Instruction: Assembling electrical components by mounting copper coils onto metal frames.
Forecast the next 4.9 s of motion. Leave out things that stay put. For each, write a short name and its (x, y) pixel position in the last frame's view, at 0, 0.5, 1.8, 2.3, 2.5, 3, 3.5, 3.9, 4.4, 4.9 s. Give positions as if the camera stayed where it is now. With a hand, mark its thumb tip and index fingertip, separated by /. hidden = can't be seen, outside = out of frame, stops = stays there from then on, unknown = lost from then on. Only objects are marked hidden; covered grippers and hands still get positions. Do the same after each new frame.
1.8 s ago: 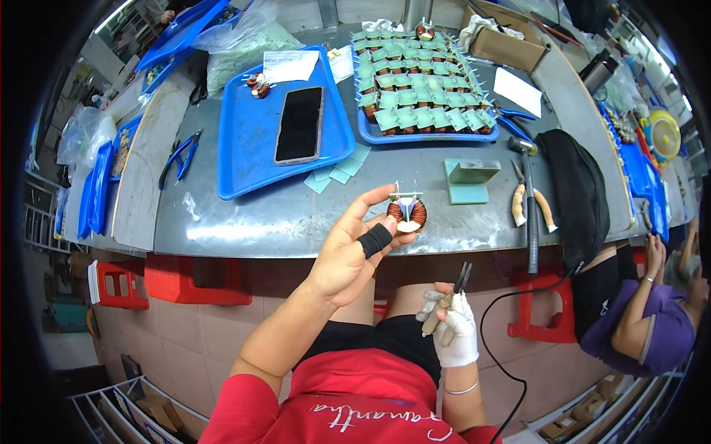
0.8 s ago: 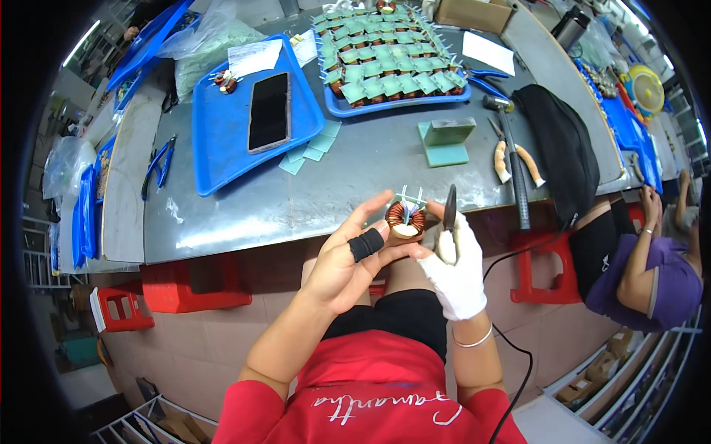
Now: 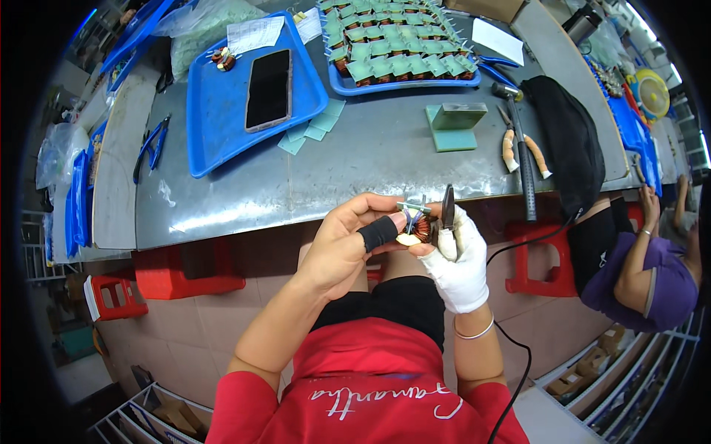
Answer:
copper coil with green base plate: (413, 224) (388, 185) (383, 185) (380, 186) (379, 168) (447, 90) (463, 104) stops
needle-nose pliers with wrapped handles: (448, 222) (535, 157) (474, 243) (467, 242) (493, 240) (523, 230) (522, 208) (519, 199) (527, 192) (525, 186)
small mallet with yellow tip: (521, 142) (520, 136) (433, 200) (427, 204) (466, 190) (509, 179) (508, 158) (504, 150) (517, 145) (509, 143)
left hand: (395, 216)/(403, 204) (386, 183)/(380, 167) (379, 202)/(371, 157) (387, 197)/(366, 156) (384, 177)/(372, 148) (450, 103)/(452, 77) (465, 116)/(474, 91) (469, 121)/(472, 89) (468, 121)/(466, 85) (467, 119)/(467, 82)
right hand: (405, 246)/(425, 212) (516, 168)/(536, 154) (474, 255)/(476, 233) (471, 261)/(472, 239) (478, 262)/(487, 235) (503, 248)/(517, 224) (505, 227)/(518, 203) (507, 219)/(520, 197) (517, 212)/(525, 190) (517, 210)/(524, 192)

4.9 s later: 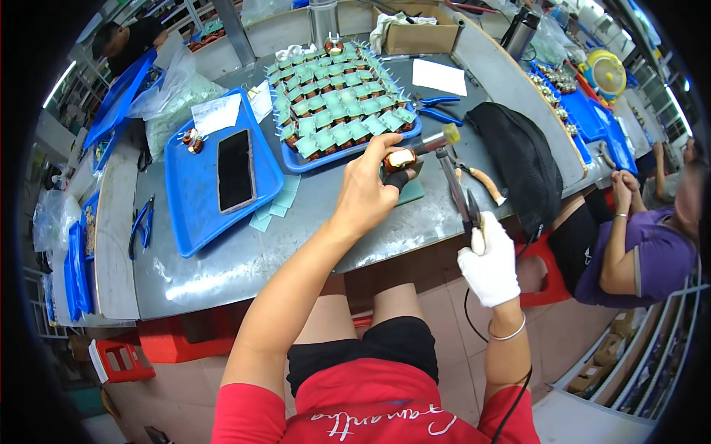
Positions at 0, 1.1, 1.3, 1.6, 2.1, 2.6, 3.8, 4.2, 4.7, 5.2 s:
copper coil with green base plate: (400, 161) (347, 284) (356, 292) (366, 305) (369, 316) (368, 322) (348, 273) (350, 254) (275, 162) (287, 154)
needle-nose pliers with wrapped handles: (475, 220) (405, 271) (402, 278) (402, 290) (407, 299) (408, 303) (426, 298) (421, 296) (410, 308) (415, 298)
small mallet with yellow tip: (453, 183) (469, 172) stops
left hand: (406, 173)/(400, 138) (356, 297)/(346, 269) (364, 307)/(354, 280) (362, 307)/(371, 295) (358, 318)/(364, 287) (359, 323)/(364, 294) (354, 289)/(336, 243) (355, 270)/(335, 226) (293, 177)/(275, 144) (297, 169)/(284, 143)
right hand: (472, 243)/(476, 225) (381, 295)/(385, 258) (375, 307)/(380, 267) (368, 324)/(380, 282) (368, 337)/(386, 296) (369, 342)/(385, 306) (395, 320)/(407, 287) (394, 318)/(404, 291) (390, 326)/(397, 308) (396, 316)/(403, 299)

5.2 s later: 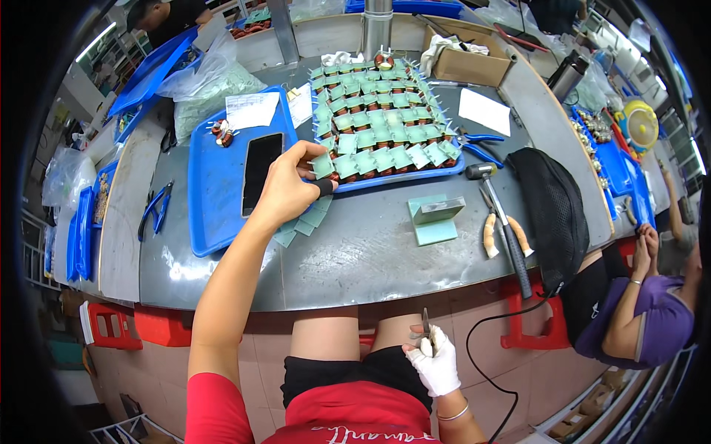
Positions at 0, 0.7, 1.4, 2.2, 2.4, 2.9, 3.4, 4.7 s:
copper coil with green base plate: (324, 168) (319, 168) (327, 167) (335, 170) (338, 169) (343, 169) (324, 170) (324, 170)
needle-nose pliers with wrapped handles: (427, 333) (382, 211) (401, 182) (360, 150) (362, 148) (370, 148) hidden (390, 256)
left hand: (332, 185)/(322, 154) (331, 184)/(320, 152) (336, 181)/(326, 152) (342, 184)/(331, 153) (340, 184)/(333, 154) (340, 186)/(335, 156) (250, 338)/(282, 321) (319, 181)/(320, 139)
right hand: (404, 347)/(414, 332) (365, 239)/(403, 189) (373, 202)/(382, 180) (363, 175)/(364, 151) (366, 175)/(366, 149) (371, 174)/(370, 142) (392, 270)/(381, 247) (394, 263)/(389, 237)

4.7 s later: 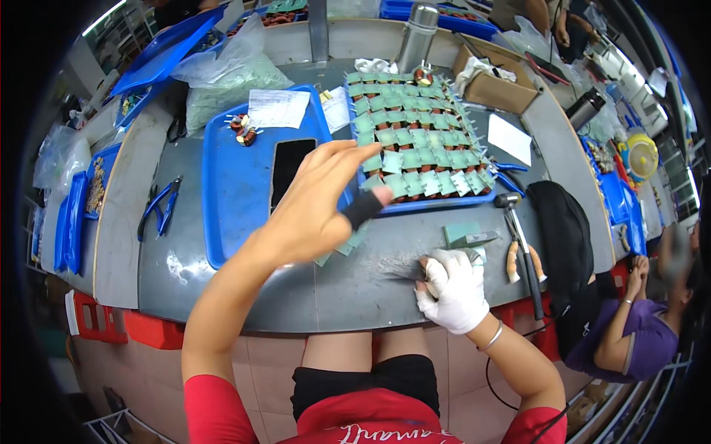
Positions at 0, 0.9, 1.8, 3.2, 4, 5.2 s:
left hand: (382, 210)/(377, 161) (347, 83)/(346, 86) unknown

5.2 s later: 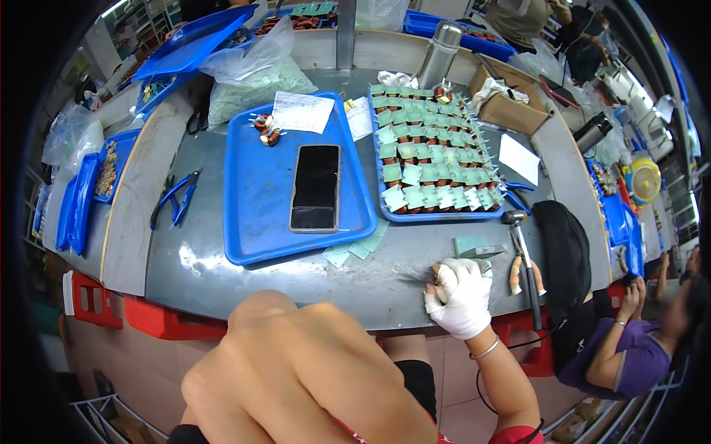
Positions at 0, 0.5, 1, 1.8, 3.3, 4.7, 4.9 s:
white printed paper slip: (302, 112) (302, 112) (302, 112) (302, 112) (302, 112) (299, 116) (296, 131)
right hand: (435, 289)/(439, 270) (432, 288)/(443, 269) (438, 278)/(449, 272) (456, 261)/(456, 264) (461, 273)/(465, 286) (463, 272)/(467, 284) (464, 271)/(469, 280)

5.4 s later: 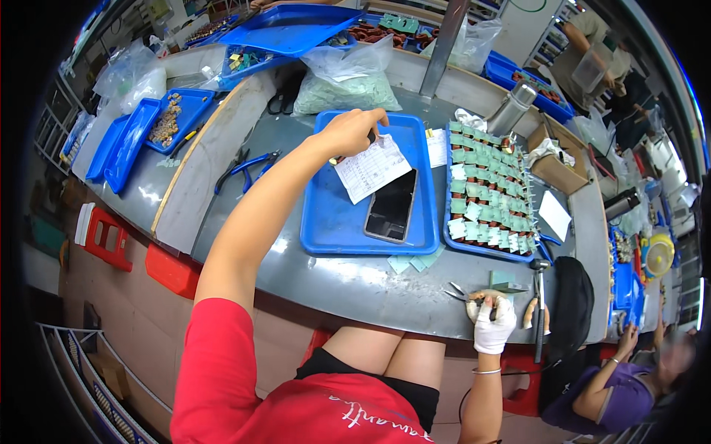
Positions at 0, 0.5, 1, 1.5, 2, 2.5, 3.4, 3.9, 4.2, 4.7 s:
white printed paper slip: (373, 168) (377, 144) (378, 135) stops
pair of bare copper coils: (334, 161) (334, 161) (334, 161) (336, 151) (339, 154) (321, 171) (354, 182) (382, 189) (376, 202) (366, 207)
left hand: (358, 139)/(383, 126) (373, 122)/(386, 118) (357, 120)/(370, 104) (347, 173)/(336, 130) (364, 174)/(352, 141) (348, 187)/(355, 167) (366, 205)/(358, 163) (365, 212)/(359, 166) (330, 195)/(339, 170) (331, 187)/(333, 170)
right hand: (488, 298)/(491, 303) (487, 301)/(491, 305) (489, 300)/(490, 305) (487, 301)/(491, 305) (492, 297)/(489, 302) (493, 296)/(488, 298) (490, 298)/(489, 301) (487, 300)/(485, 302) (470, 299)/(479, 299) (469, 300)/(483, 299)

